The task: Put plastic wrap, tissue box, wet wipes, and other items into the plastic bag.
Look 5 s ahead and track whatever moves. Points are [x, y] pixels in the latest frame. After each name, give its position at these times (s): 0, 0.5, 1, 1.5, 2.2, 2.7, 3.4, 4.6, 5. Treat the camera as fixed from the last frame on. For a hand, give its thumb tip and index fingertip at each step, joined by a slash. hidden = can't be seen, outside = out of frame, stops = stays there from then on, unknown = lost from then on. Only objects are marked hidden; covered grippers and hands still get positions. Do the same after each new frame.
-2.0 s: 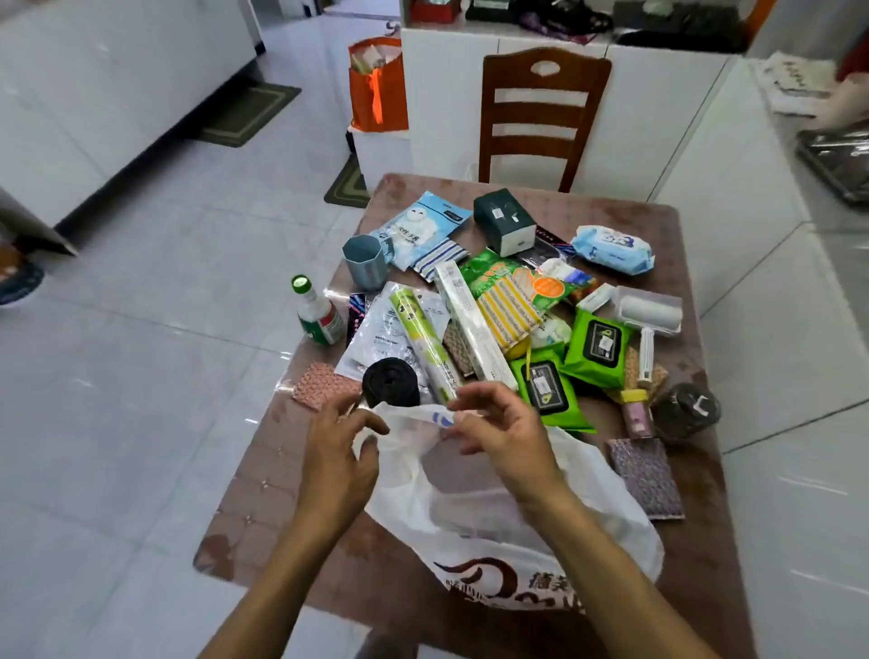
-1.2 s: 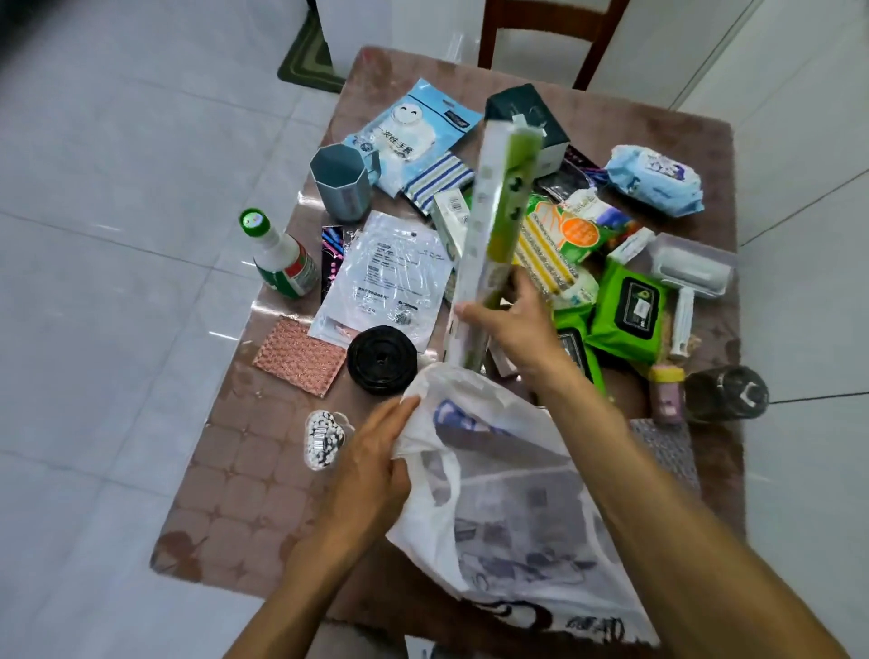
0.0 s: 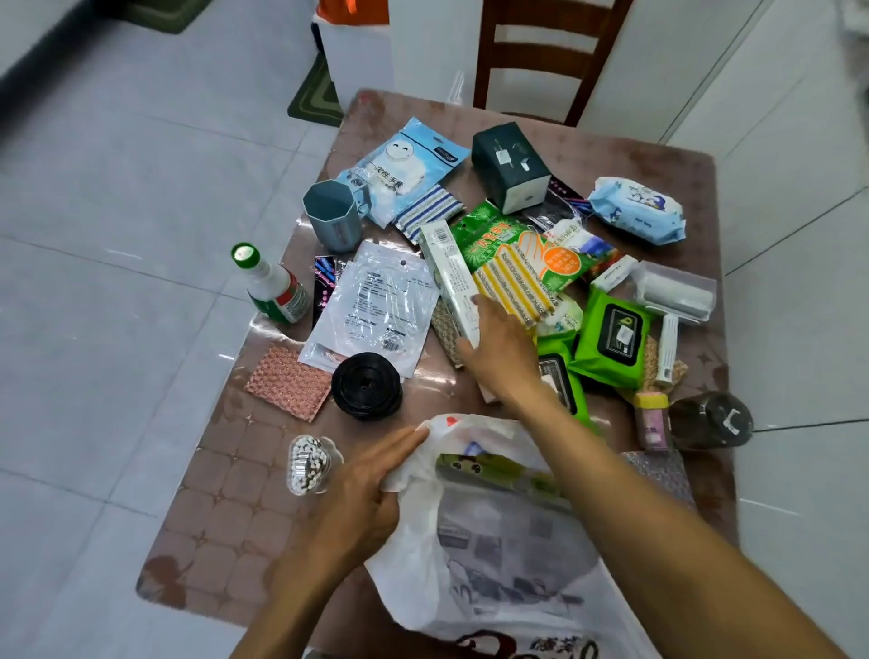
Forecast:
white plastic shopping bag: [502, 543] [520, 553] [558, 554] [554, 556] [543, 564] [543, 563] [551, 566] [579, 552] [563, 547]
long white plastic wrap box: [462, 302] [513, 293] [500, 479] [505, 502] [540, 498] stops
green wet wipes pack: [559, 385] [559, 385] [559, 385] [559, 385] [539, 381] [501, 517] [485, 559] [497, 541] [497, 541]
gray-purple scouring sponge: [663, 476] [663, 476] [663, 476] [663, 476] [663, 476] [663, 476] [663, 476] [663, 476] [662, 493]
left hand: [388, 482]/[423, 422] [427, 474]/[425, 426] [397, 468]/[430, 401] [403, 509]/[449, 437] [446, 533]/[451, 488] [435, 538]/[430, 464] [420, 535]/[439, 472] [486, 538]/[480, 481] [485, 504]/[496, 462]
right hand: [462, 339]/[476, 306] [512, 360]/[534, 334] [561, 545]/[545, 481] [563, 545]/[550, 514] [517, 390]/[544, 387] [525, 562]/[509, 479] [500, 589]/[477, 523] [756, 492]/[739, 480] [681, 516]/[699, 508]

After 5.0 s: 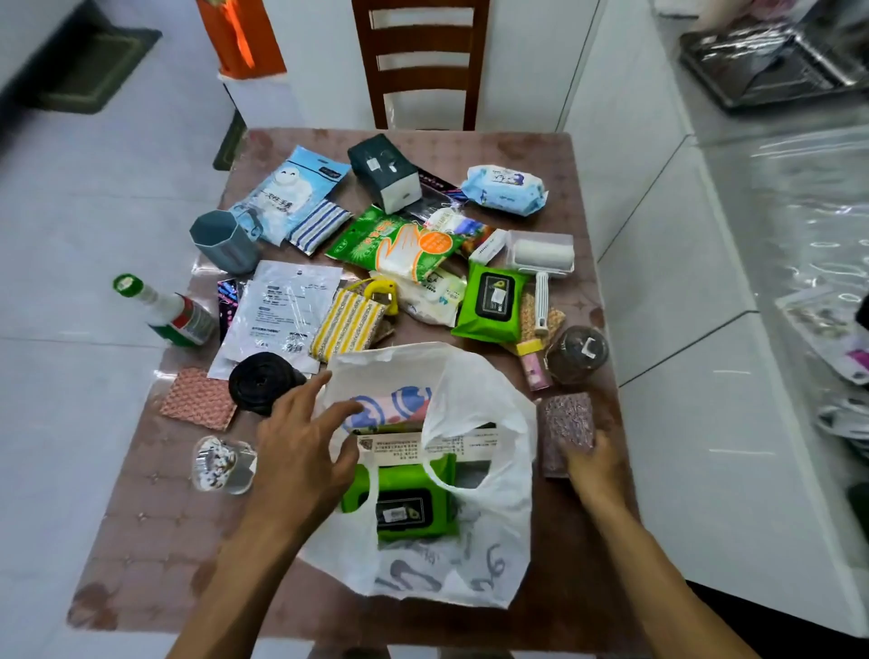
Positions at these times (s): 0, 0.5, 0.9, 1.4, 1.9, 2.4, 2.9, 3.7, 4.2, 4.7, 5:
white plastic shopping bag: [428, 476] [419, 482] [416, 479] [408, 471] [400, 470] [393, 471] [386, 468] [425, 464] [405, 474] [418, 475] [427, 472]
gray-purple scouring sponge: [566, 432] [425, 502] [478, 503] [451, 511] stops
clear cotton swab container: [223, 465] [223, 465] [223, 465] [221, 453] [217, 470] [419, 436] [385, 440] stops
smoky brown lidded jar: [576, 353] [576, 353] [576, 353] [576, 353] [576, 353] [576, 353] [576, 353] [609, 365] [465, 422] [447, 426] [447, 426]
left hand: [351, 452]/[356, 413] [332, 447]/[343, 412] [313, 451]/[337, 419] [222, 433]/[193, 401] [186, 488]/[190, 462] [327, 450]/[316, 400] [332, 442]/[338, 411] [348, 426]/[362, 405] [376, 445]/[385, 427] [353, 444]/[361, 417] [343, 429]/[353, 378]
right hand: [558, 439]/[578, 431] [462, 499]/[443, 490] [494, 483]/[485, 452] [420, 481]/[407, 445] [413, 475]/[402, 464] [390, 421]/[419, 400] [460, 365]/[463, 359] [594, 384]/[579, 362] [468, 456]/[469, 386] [520, 371]/[536, 358] [521, 368]/[541, 369]

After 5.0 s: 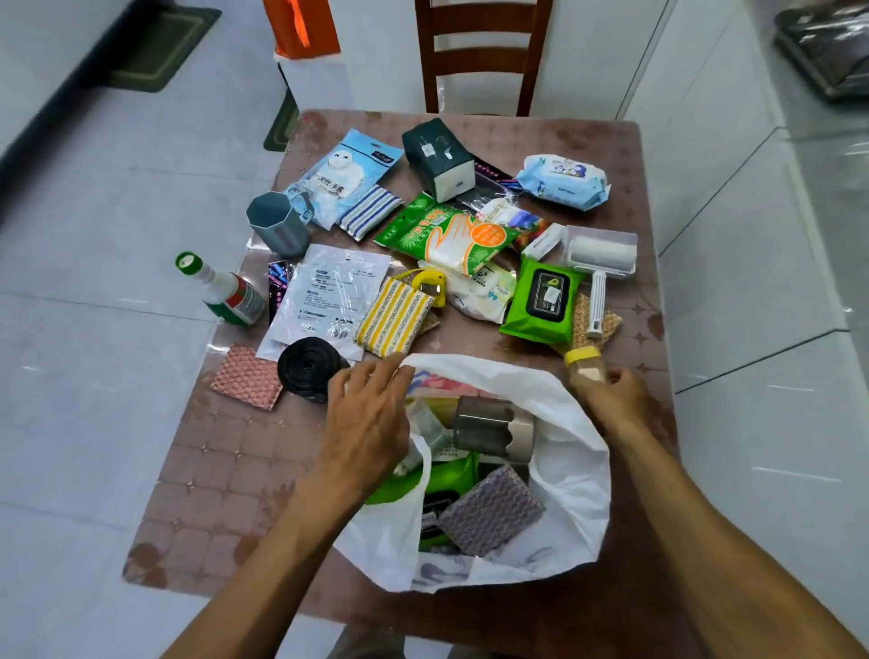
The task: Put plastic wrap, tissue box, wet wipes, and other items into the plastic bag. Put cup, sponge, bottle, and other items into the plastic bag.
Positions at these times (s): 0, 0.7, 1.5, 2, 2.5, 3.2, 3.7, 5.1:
white plastic shopping bag: [475, 476] [444, 494] [446, 493] [453, 493] [443, 476] [429, 481] [415, 479] [419, 486]
green wet wipes pack: [542, 302] [542, 302] [542, 302] [542, 302] [542, 302] [542, 302] [542, 302] [400, 477]
pink toothpick box with yellow cap: [587, 367] [391, 553] [360, 587] stops
black garbage bag roll: [312, 370] [312, 370] [320, 381] [277, 376] [519, 487] [466, 505] stops
left hand: [390, 422]/[403, 372] [331, 491]/[369, 430] [328, 397]/[315, 350] [292, 383]/[249, 330] [533, 527]/[521, 444] [313, 478]/[326, 419] [296, 424]/[298, 431] [277, 406]/[301, 419]
right hand: [574, 373]/[594, 375] [411, 544]/[414, 520] [537, 520]/[530, 484] [549, 541]/[541, 467] [580, 485]/[581, 511] [535, 382]/[525, 389] [590, 392]/[593, 423] [406, 485]/[376, 426]

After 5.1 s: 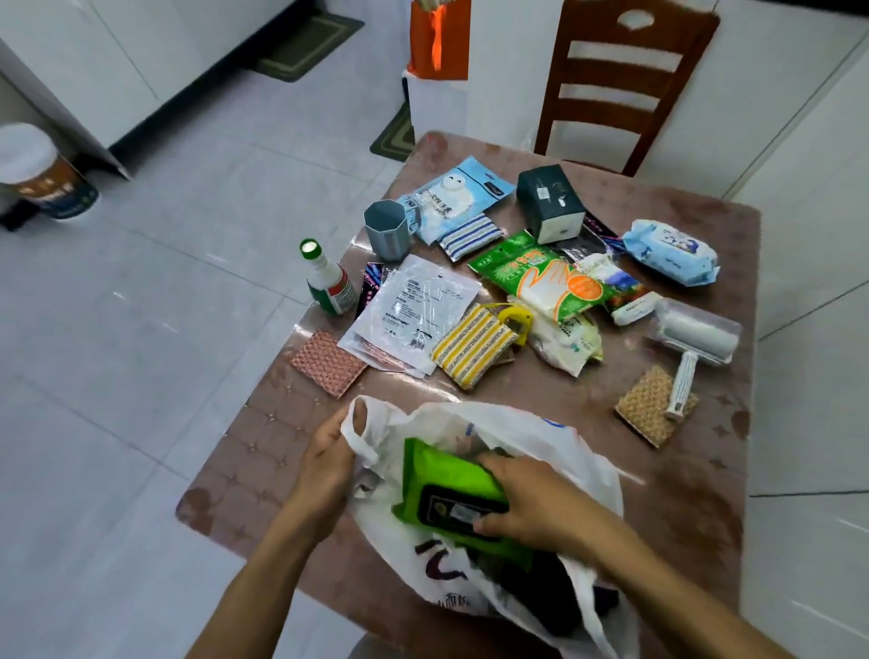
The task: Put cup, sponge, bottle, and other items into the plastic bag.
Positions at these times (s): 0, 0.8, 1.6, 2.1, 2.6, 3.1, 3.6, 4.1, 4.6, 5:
white plastic shopping bag: [496, 523] [474, 490] [471, 538] [486, 520] [516, 494] [541, 498] [545, 497] [551, 499] [549, 504] [559, 497]
green wet wipes pack: [459, 503] [487, 455] stops
yellow striped sponge: [474, 347] [463, 352] [435, 512] [452, 474] stops
tan woven sponge: [656, 406] [656, 406] [656, 406] [656, 406] [656, 406] [656, 406] [648, 402] [666, 425] [582, 489] [563, 481]
left hand: [376, 405]/[393, 423] [368, 417]/[384, 411] [378, 445]/[409, 437] [469, 447]/[431, 441] [408, 493]/[443, 451] [486, 451]/[513, 404] [462, 440]/[516, 380] [457, 436]/[516, 385] [458, 437]/[515, 386] [498, 421]/[516, 386]
right hand: [470, 515]/[451, 447] [482, 351]/[457, 323] [464, 529]/[466, 486] [625, 546]/[614, 537] [648, 509]/[612, 420] [727, 489]/[719, 494] [641, 388]/[680, 398] [662, 440]/[674, 417] [576, 466]/[549, 433] [666, 367]/[664, 375]

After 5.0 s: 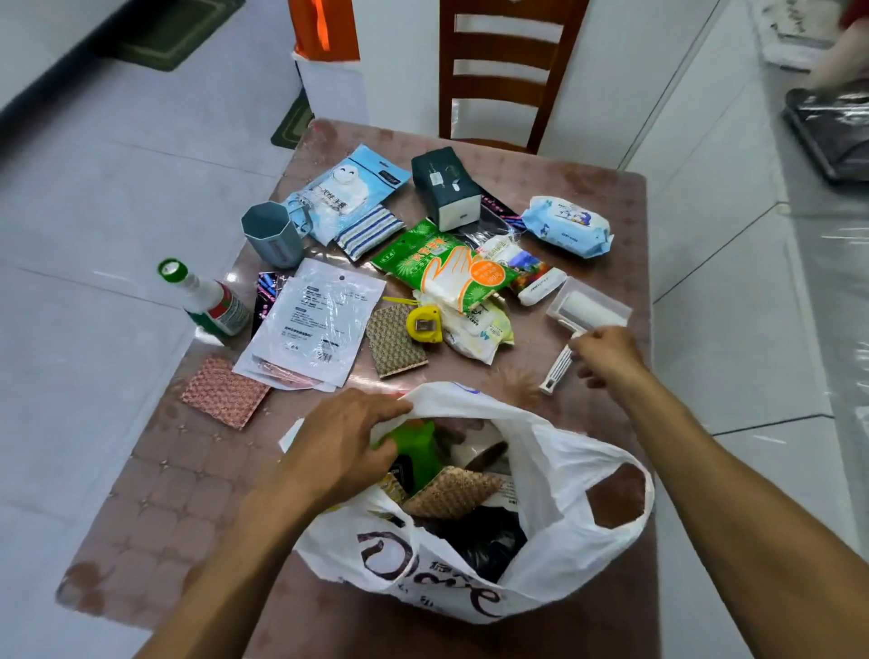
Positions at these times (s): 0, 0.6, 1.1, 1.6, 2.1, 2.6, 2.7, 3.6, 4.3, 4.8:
white plastic shopping bag: [468, 503] [463, 508] [400, 520] [427, 523] [381, 550] [366, 561] [366, 561] [407, 529] [432, 505] [416, 521]
white lint roller with clear cover: [587, 315] [619, 300] [420, 495] [412, 508] stops
pink woven sponge: [224, 393] [224, 393] [224, 393] [224, 393] [224, 393] [224, 393] [224, 393] [207, 400] [385, 516] [327, 593]
left hand: [393, 439]/[411, 397] [322, 484]/[370, 438] [289, 500]/[318, 417] [260, 500]/[260, 448] [227, 433]/[257, 429] [192, 433]/[210, 447] [211, 445]/[220, 448] [215, 420]/[207, 422] [283, 511]/[263, 453] [243, 365]/[251, 350]
right hand: [567, 346]/[567, 354] [552, 378]/[555, 372] [460, 503]/[443, 478] [569, 494]/[555, 433] [635, 411]/[607, 432] [399, 404]/[424, 367] [332, 407]/[350, 378] [394, 402]/[382, 388] [414, 513]/[405, 478] [333, 367]/[343, 347]

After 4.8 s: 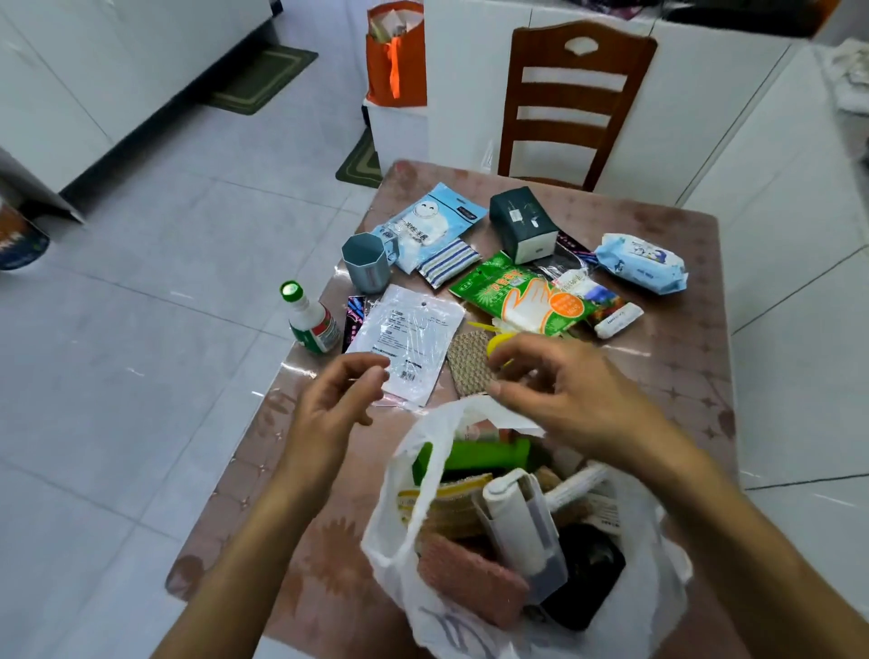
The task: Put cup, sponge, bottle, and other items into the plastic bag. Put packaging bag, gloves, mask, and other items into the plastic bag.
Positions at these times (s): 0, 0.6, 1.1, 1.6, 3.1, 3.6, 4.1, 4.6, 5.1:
white plastic shopping bag: [523, 537] [533, 519] [533, 519] [533, 519] [527, 510] [531, 496] [559, 515] [558, 513] [559, 505]
white face mask packets: [406, 342] [407, 344] [405, 301] [536, 292] [592, 512] stops
black eye mask in packet: [357, 317] [357, 317] [357, 317] [357, 317] [357, 317] [357, 317] [376, 337] [434, 311] [647, 390]
left hand: [391, 375]/[391, 363] [389, 369]/[362, 350] [387, 318]/[386, 309] [463, 417]/[457, 357] [450, 461]/[458, 392] [383, 442]/[413, 436] [404, 381]/[404, 352] [397, 329]/[399, 310] [458, 490]/[489, 449]
right hand: [484, 381]/[486, 364] [483, 358]/[480, 351] [490, 318]/[495, 305] [627, 290]/[632, 255] [699, 424]/[746, 446] [697, 444]/[650, 413] [514, 381]/[504, 376] [534, 375]/[537, 349] [637, 409]/[662, 363]

